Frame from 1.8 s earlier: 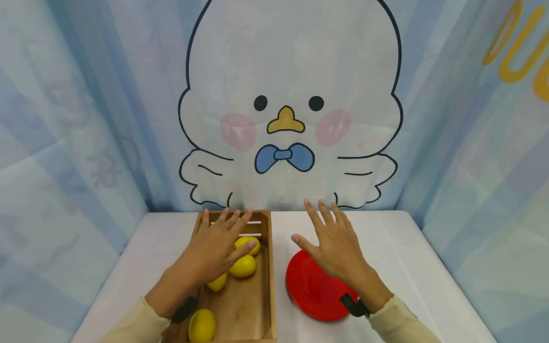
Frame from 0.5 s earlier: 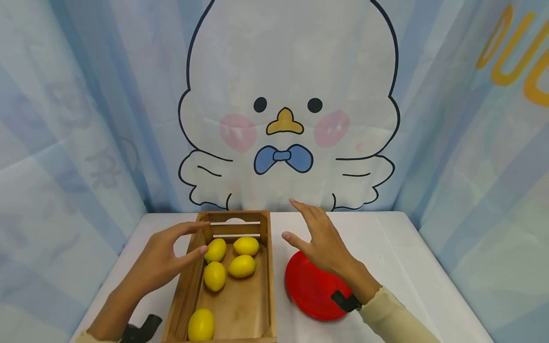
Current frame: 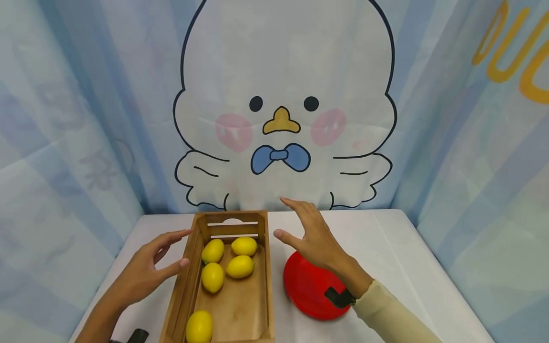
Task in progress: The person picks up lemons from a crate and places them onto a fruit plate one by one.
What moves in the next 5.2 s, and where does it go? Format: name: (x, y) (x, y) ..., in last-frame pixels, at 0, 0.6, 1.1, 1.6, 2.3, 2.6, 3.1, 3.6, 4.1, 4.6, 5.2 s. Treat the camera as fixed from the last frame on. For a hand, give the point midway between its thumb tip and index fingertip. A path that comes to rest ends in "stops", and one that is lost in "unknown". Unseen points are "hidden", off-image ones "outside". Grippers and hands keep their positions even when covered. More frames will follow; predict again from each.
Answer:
right hand: (279, 215) (266, 217) (254, 221) (246, 226) (234, 240) (231, 249) (232, 258) (230, 261) (231, 264) (234, 266) (236, 267)

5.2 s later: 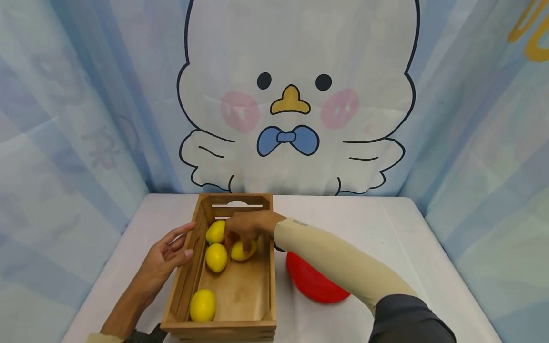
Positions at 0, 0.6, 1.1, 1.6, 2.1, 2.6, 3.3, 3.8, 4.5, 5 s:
yellow lemon: (244, 251) (246, 252) (247, 258) (242, 260) (239, 260) (236, 258) (231, 255) (230, 248) (237, 239) (246, 233)
right hand: (240, 251) (243, 254) (246, 260) (240, 263) (236, 261) (233, 259) (228, 255) (228, 247) (236, 239) (246, 233)

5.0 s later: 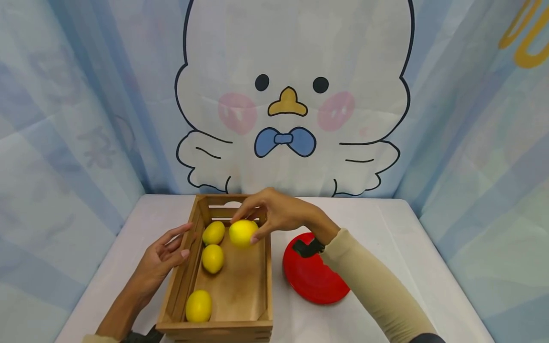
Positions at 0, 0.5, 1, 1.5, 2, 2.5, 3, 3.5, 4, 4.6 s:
yellow lemon: (244, 233) (256, 226) (270, 221) (288, 222) (300, 227) (306, 230) (310, 235) (314, 238) stops
right hand: (243, 233) (257, 224) (271, 219) (289, 218) (300, 222) (306, 226) (309, 231) (311, 234) stops

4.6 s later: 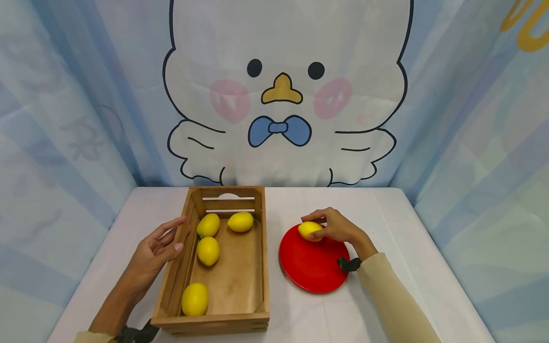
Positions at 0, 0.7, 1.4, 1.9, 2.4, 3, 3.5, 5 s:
right hand: (306, 226) (306, 227) (305, 217) (297, 210) (289, 204) (282, 194) (274, 189) (246, 183)

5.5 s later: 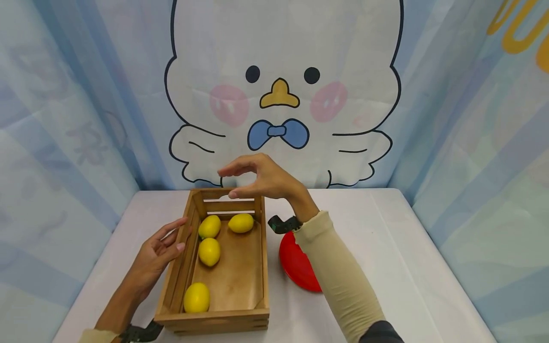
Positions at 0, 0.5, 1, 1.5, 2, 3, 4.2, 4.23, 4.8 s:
right hand: (228, 185) (213, 187) (204, 192) (203, 200) (201, 212) (203, 238) (210, 246) (210, 246) (210, 250)

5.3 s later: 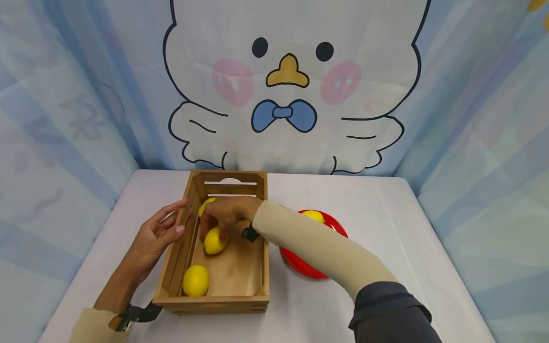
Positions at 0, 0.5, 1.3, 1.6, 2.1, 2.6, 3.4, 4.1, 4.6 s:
yellow lemon: (215, 240) (219, 245) (217, 256) (213, 258) (210, 263) (208, 265) (211, 256) (216, 244) (229, 230)
right hand: (216, 238) (220, 243) (216, 254) (213, 256) (210, 260) (208, 262) (211, 253) (216, 240) (232, 225)

